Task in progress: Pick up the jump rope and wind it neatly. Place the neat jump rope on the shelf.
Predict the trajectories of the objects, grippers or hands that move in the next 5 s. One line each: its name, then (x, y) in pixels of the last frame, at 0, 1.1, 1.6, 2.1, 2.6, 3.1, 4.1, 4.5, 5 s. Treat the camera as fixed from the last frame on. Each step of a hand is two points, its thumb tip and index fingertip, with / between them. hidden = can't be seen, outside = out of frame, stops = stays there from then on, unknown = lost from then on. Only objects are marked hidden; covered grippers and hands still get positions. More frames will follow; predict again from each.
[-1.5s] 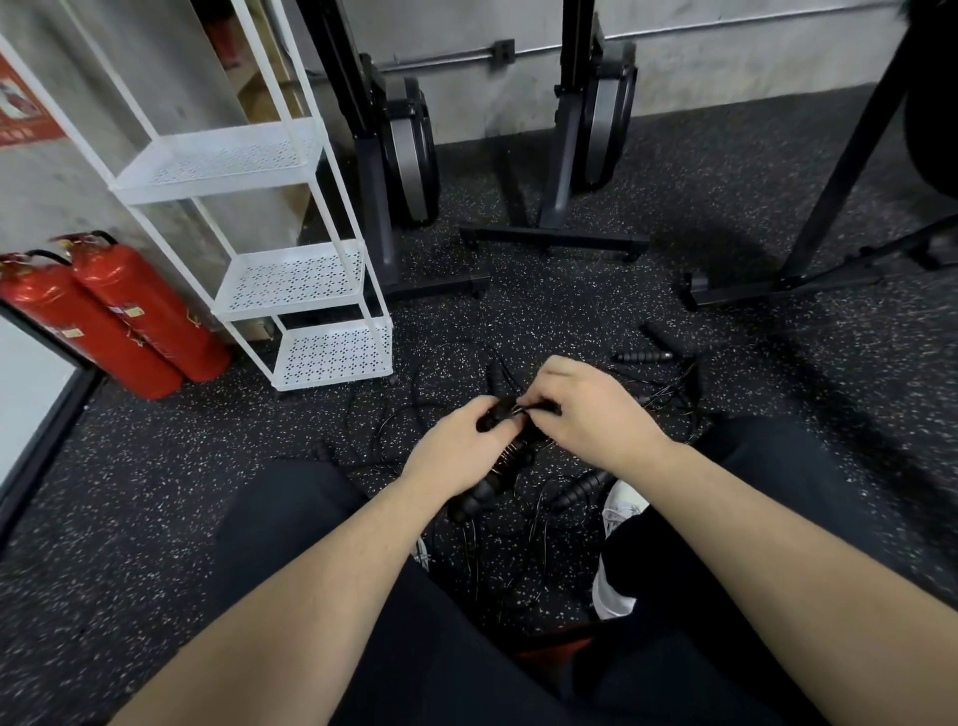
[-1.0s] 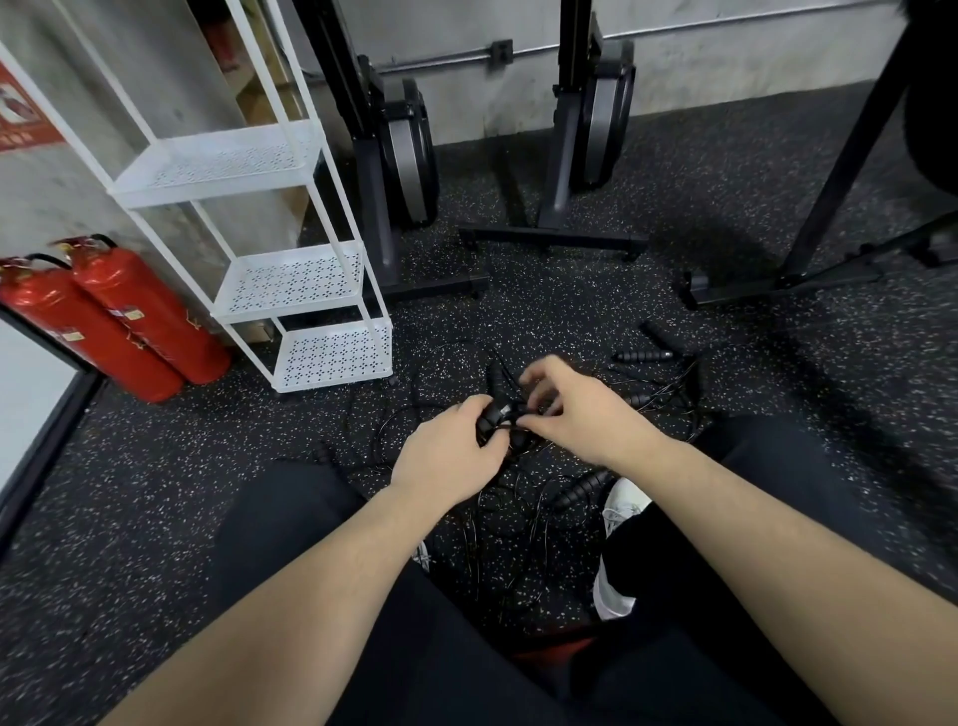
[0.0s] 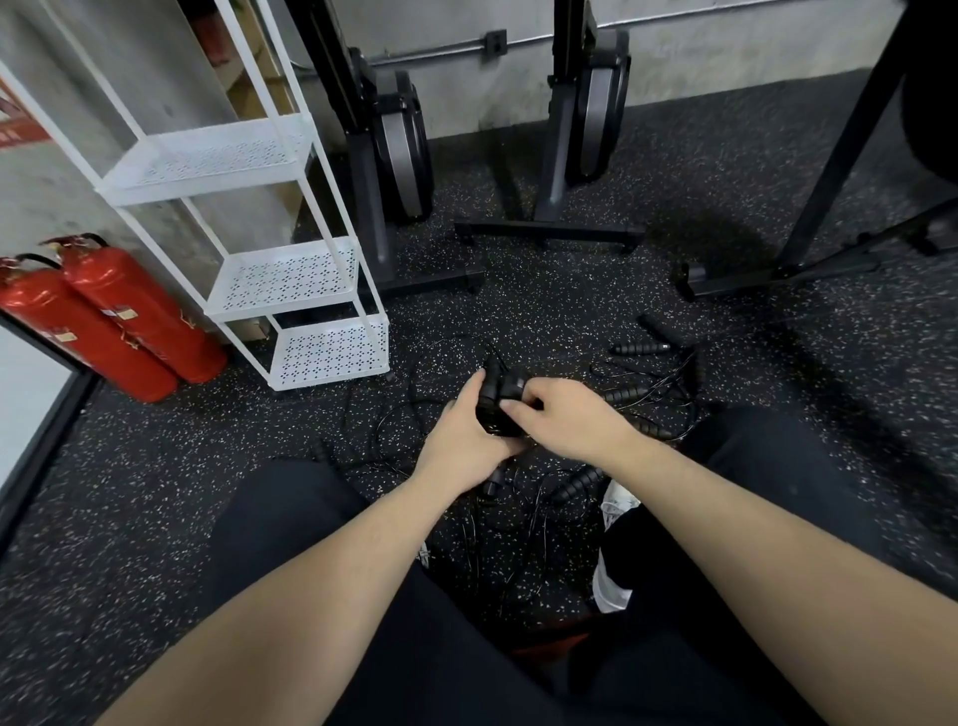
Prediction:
black jump rope with foam handles: (501, 415) (439, 307) (293, 119) outside (195, 75) (242, 113) (270, 110) (273, 129) (273, 129)
left hand: (531, 433)/(498, 369) (433, 276)/(447, 288) (256, 50)/(289, 99) outside (185, 81)/(188, 86) (230, 110)/(234, 109) (265, 123)/(266, 115) (368, 155)/(376, 152) (519, 339)/(529, 333)
right hand: (507, 401)/(527, 422) (450, 306)/(451, 247) (275, 124)/(264, 3) outside (196, 24)/outside (262, 85)/(267, 76) (290, 68)/(285, 61) (333, 85)/(324, 88) (516, 296)/(509, 303)

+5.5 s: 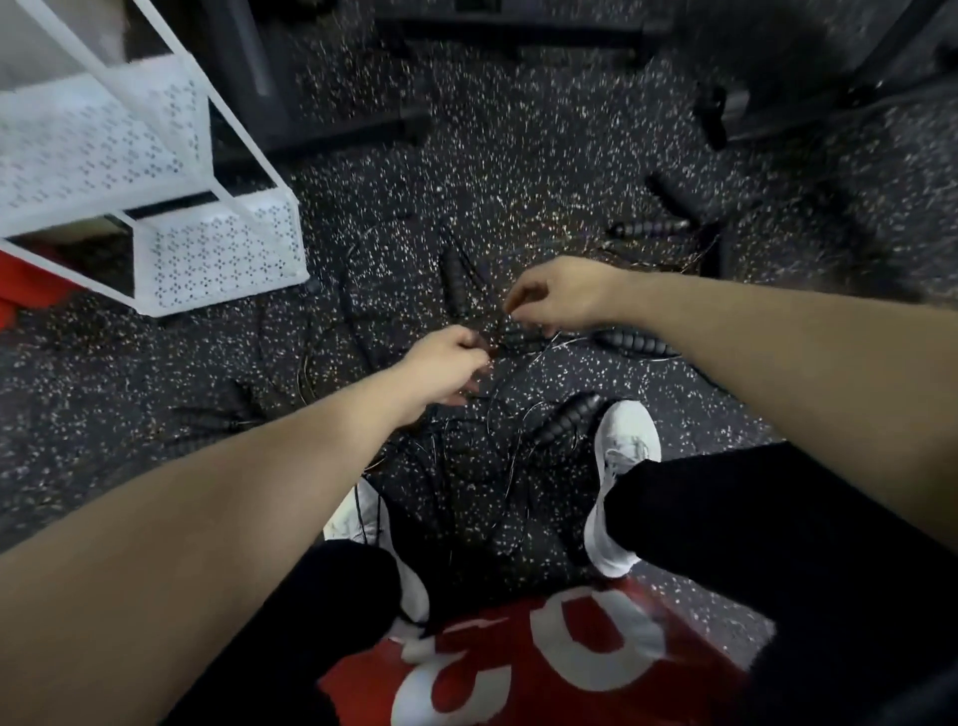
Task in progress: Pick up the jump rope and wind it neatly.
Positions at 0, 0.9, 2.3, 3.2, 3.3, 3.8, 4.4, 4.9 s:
black jump rope with ribbed foam handles: (457, 322) (457, 300) (418, 277) (414, 299) (414, 297) (458, 319) (479, 323) (497, 321)
left hand: (482, 354)/(489, 347) (473, 298)/(444, 293) (410, 255)/(428, 269) (409, 265)/(423, 267) (406, 264)/(423, 264) (434, 306)/(459, 312) (489, 402)/(494, 402) (490, 351)/(496, 374)
right hand: (512, 315)/(503, 313) (505, 315)/(500, 322) (415, 289)/(412, 311) (370, 355)/(378, 357) (386, 343)/(387, 369) (464, 273)/(469, 289) (505, 246)/(501, 252) (548, 238)/(532, 238)

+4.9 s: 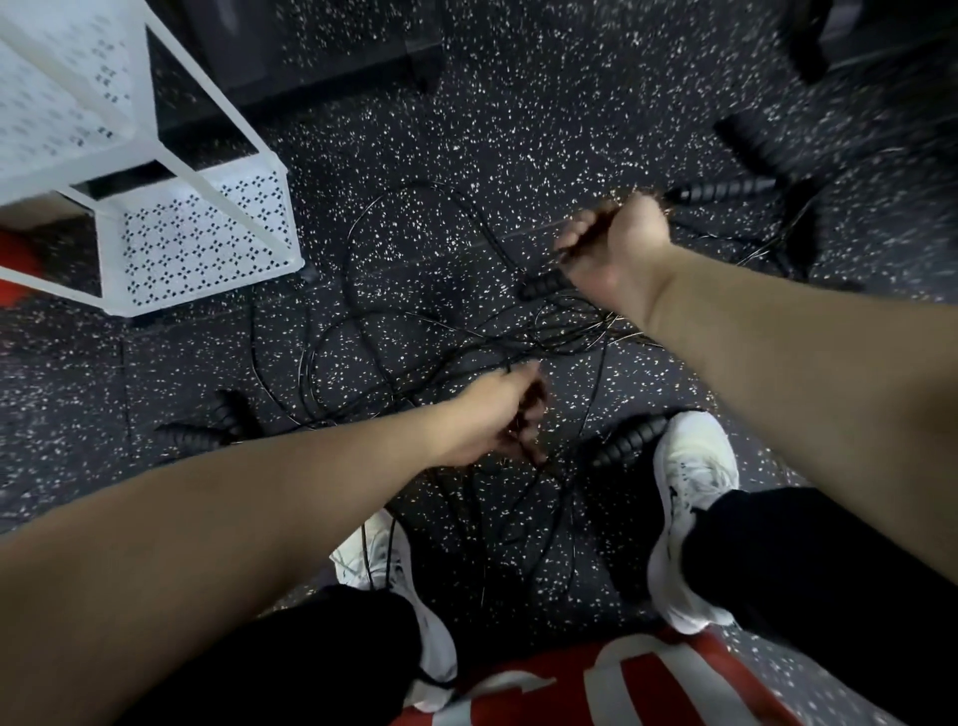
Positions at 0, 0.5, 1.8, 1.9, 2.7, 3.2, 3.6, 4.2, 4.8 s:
black jump rope with ribbed foam handles: (546, 329) (544, 362) (645, 551) (664, 581) outside outside outside outside hidden
left hand: (535, 367)/(545, 398) (480, 299)/(507, 322) (450, 395)/(493, 429) (430, 435)/(469, 446) outside unknown
right hand: (617, 213)/(598, 214) (548, 381)/(537, 407) (668, 696)/(635, 543) (675, 661)/(675, 642) outside outside outside unknown

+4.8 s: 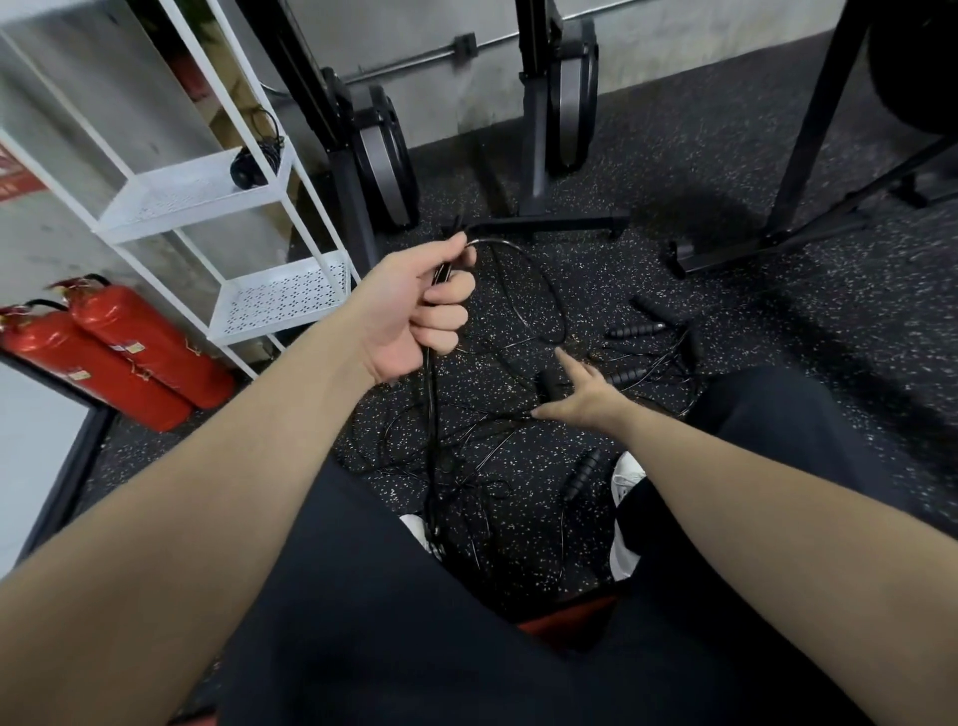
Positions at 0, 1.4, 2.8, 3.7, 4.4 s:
black jump rope with ribbed foam handles: (442, 344) (502, 380) (491, 356) (522, 385) (510, 411)
left hand: (464, 246)/(469, 267) (491, 333)/(507, 354) (403, 285)/(410, 301) (537, 390)/(551, 395) (492, 330)/(503, 349)
right hand: (531, 414)/(556, 349) (526, 297)/(519, 308) (516, 361)/(557, 392) (545, 105)/(567, 156) (526, 301)/(526, 306)

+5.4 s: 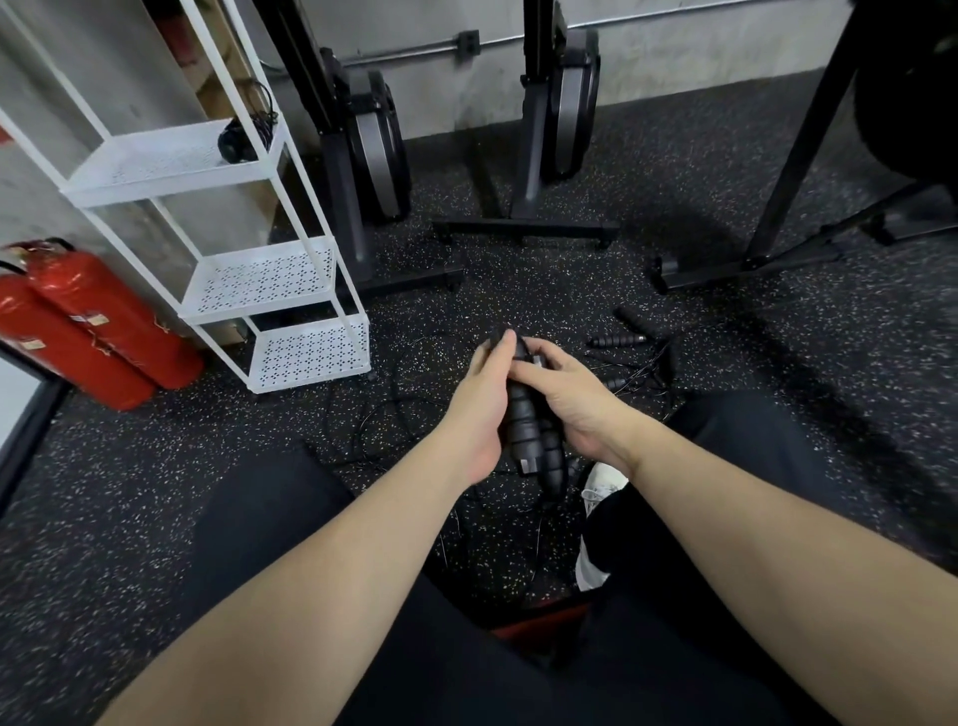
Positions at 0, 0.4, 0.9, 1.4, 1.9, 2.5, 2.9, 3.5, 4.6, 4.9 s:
black jump rope with ribbed foam handles: (528, 419) (529, 416) (547, 390) (536, 392) (493, 383) (445, 358) (450, 356) (453, 350) (503, 452) (472, 424)
left hand: (517, 330)/(518, 338) (535, 345)/(526, 324) (570, 388)/(546, 371) (532, 427)/(545, 406) (513, 381)/(499, 361) (479, 352)/(471, 366) (475, 365)/(479, 369) (463, 369)/(485, 367) (494, 484)/(479, 451) (481, 451)/(474, 438)
right hand: (498, 365)/(497, 348) (520, 332)/(497, 355) (566, 307)/(552, 349) (590, 298)/(566, 295) (564, 330)/(563, 358) (490, 397)/(467, 362) (490, 399)/(483, 383) (539, 385)/(578, 404) (481, 427)/(494, 432) (488, 428)/(477, 427)

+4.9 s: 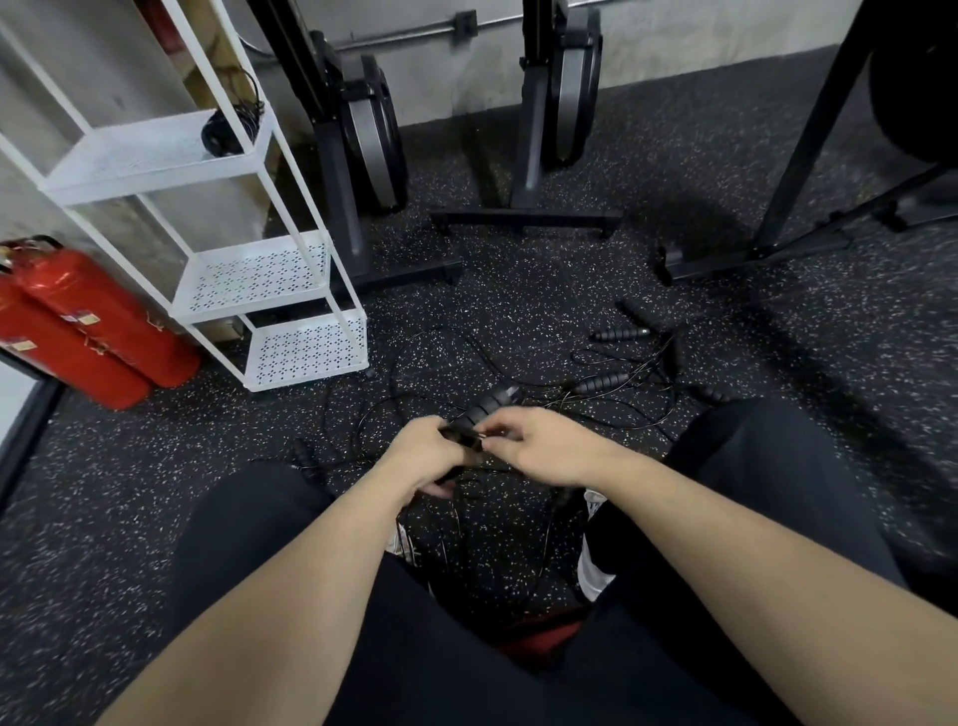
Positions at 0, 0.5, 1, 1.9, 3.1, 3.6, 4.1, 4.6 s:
black jump rope with ribbed foam handles: (469, 431) (469, 392) (463, 351) (504, 372) (521, 445) (493, 405) (505, 381) (495, 364)
left hand: (479, 459)/(472, 444) (488, 420)/(475, 401) (473, 392)/(476, 367) (460, 386)/(481, 382) (520, 475)/(512, 443) (514, 427)/(491, 403) (518, 397)/(508, 379) (507, 377)/(502, 369)
right hand: (485, 437)/(474, 435) (503, 407)/(523, 438) (525, 389)/(556, 419) (528, 400)/(567, 417) (513, 422)/(537, 414) (497, 402)/(515, 436) (520, 366)/(539, 410) (519, 367)/(521, 376)

